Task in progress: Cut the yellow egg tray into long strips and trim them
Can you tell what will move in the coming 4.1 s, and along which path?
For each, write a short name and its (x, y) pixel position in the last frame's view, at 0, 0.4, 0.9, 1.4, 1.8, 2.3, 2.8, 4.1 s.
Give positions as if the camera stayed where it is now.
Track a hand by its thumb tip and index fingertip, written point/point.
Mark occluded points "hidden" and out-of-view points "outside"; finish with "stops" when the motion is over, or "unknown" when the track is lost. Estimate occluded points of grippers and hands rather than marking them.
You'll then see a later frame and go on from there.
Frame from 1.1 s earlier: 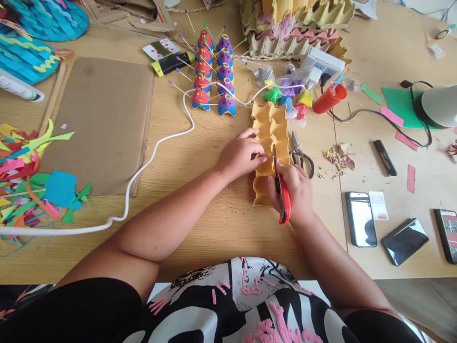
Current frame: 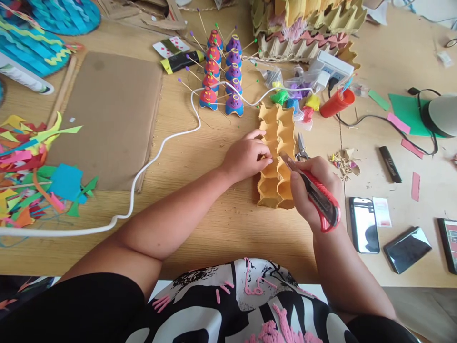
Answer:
red utility knife: (314, 193) (309, 186) (302, 184) (299, 191) (289, 190) (297, 203) (307, 205) (324, 193)
right hand: (291, 174)/(297, 174) (287, 172)/(293, 172) (285, 171)/(290, 170) (282, 174)/(287, 174) (281, 179)/(283, 176) (281, 188)/(287, 185) (287, 188)/(292, 180) (294, 172)/(299, 171)

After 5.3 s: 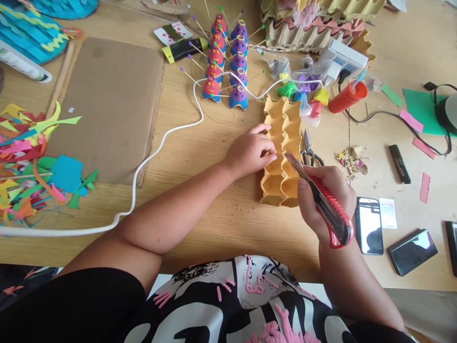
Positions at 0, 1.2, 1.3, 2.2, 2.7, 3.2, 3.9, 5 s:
red utility knife: (325, 202) (336, 192) (332, 192) (320, 205) (318, 205) (320, 206) (331, 193) (322, 205)
right hand: (300, 182)/(301, 174) (303, 169)/(306, 169) (302, 171)/(305, 170) (298, 185)/(299, 177) (296, 187)/(298, 180) (296, 184)/(299, 179) (302, 172)/(306, 170) (297, 185)/(301, 179)

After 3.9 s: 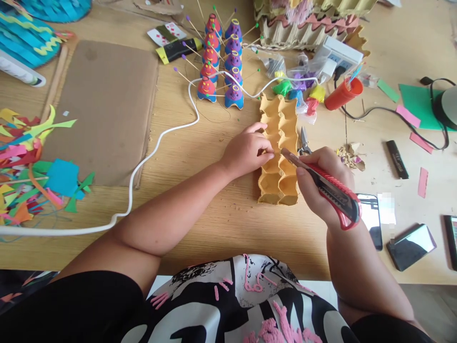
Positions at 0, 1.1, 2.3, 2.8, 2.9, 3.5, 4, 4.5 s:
red utility knife: (326, 190) (318, 202) (332, 188) (310, 197) (304, 199) (294, 200) (293, 206) (306, 208)
right hand: (297, 170)/(302, 167) (293, 183)/(296, 177) (300, 166)/(305, 168) (288, 180)/(293, 176) (287, 183)/(290, 177) (281, 190)/(284, 182) (282, 194)/(282, 186) (288, 193)/(291, 182)

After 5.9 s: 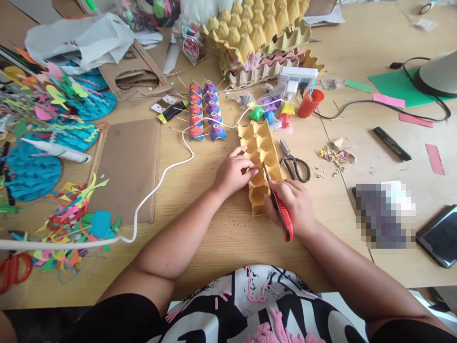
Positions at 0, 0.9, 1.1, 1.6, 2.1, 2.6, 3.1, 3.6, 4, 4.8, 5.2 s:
red utility knife: (280, 206) (290, 207) (290, 209) (285, 207) (283, 207) (282, 196) (284, 198) (281, 191) (283, 188) (290, 208) (284, 203)
yellow two-row egg tray strip: (261, 165) (260, 165) (260, 165) (259, 165) (260, 164) (258, 157) (262, 159) (260, 154) stops
left hand: (255, 169)/(254, 171) (255, 169)/(255, 171) (255, 169)/(255, 170) (255, 169)/(255, 171) (255, 168)/(255, 170) (264, 178)/(260, 161) (263, 179)/(260, 166) (260, 173)/(258, 161) (259, 172)/(258, 165) (262, 172)/(258, 171) (263, 173)/(258, 171)
right hand: (266, 194)/(266, 188) (272, 194)/(273, 187) (273, 197)/(273, 190) (269, 197)/(270, 189) (268, 195)/(268, 189) (268, 186)/(269, 176) (268, 189)/(271, 179) (266, 183)/(269, 173) (267, 183)/(272, 172) (273, 195)/(274, 188) (269, 193)/(270, 187)

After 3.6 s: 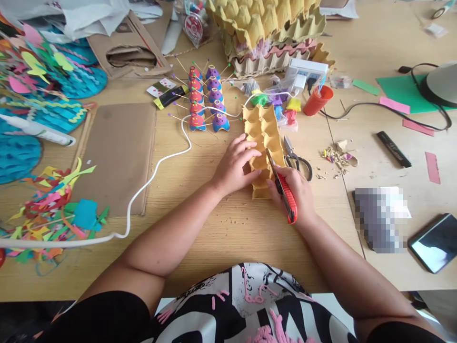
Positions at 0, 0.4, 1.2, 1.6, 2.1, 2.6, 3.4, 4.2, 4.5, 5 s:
red utility knife: (283, 191) (286, 188) (292, 208) (286, 203) (289, 211) (289, 207) (289, 205) (288, 212) (287, 204) (281, 203)
left hand: (262, 170)/(260, 157) (261, 169)/(260, 161) (264, 168)/(260, 168) (264, 170)/(260, 167) (261, 168)/(260, 169) stops
right hand: (268, 181)/(272, 170) (270, 181)/(275, 170) (275, 194)/(277, 187) (271, 192)/(273, 186) (273, 197)/(273, 190) (274, 194)/(274, 188) (273, 193)/(275, 186) (274, 197)/(275, 191) (272, 193)/(274, 187) (275, 192)/(271, 186)

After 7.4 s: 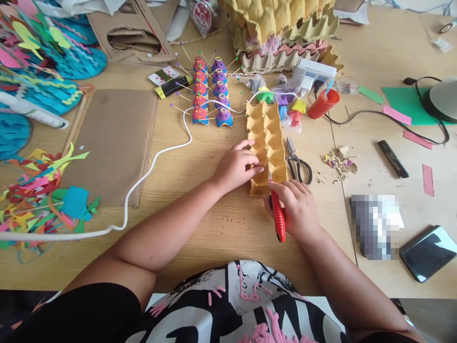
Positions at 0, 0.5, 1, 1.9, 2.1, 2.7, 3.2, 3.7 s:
red utility knife: (277, 210) (292, 214) (298, 218) (294, 220) (294, 222) (294, 212) (291, 212) (303, 233)
right hand: (270, 195)/(267, 185) (276, 198)/(279, 193) (279, 198)/(281, 192) (278, 200)/(279, 195) (278, 202)/(279, 198) (279, 195)/(279, 190) (277, 197)/(277, 193) (281, 205)/(282, 205)

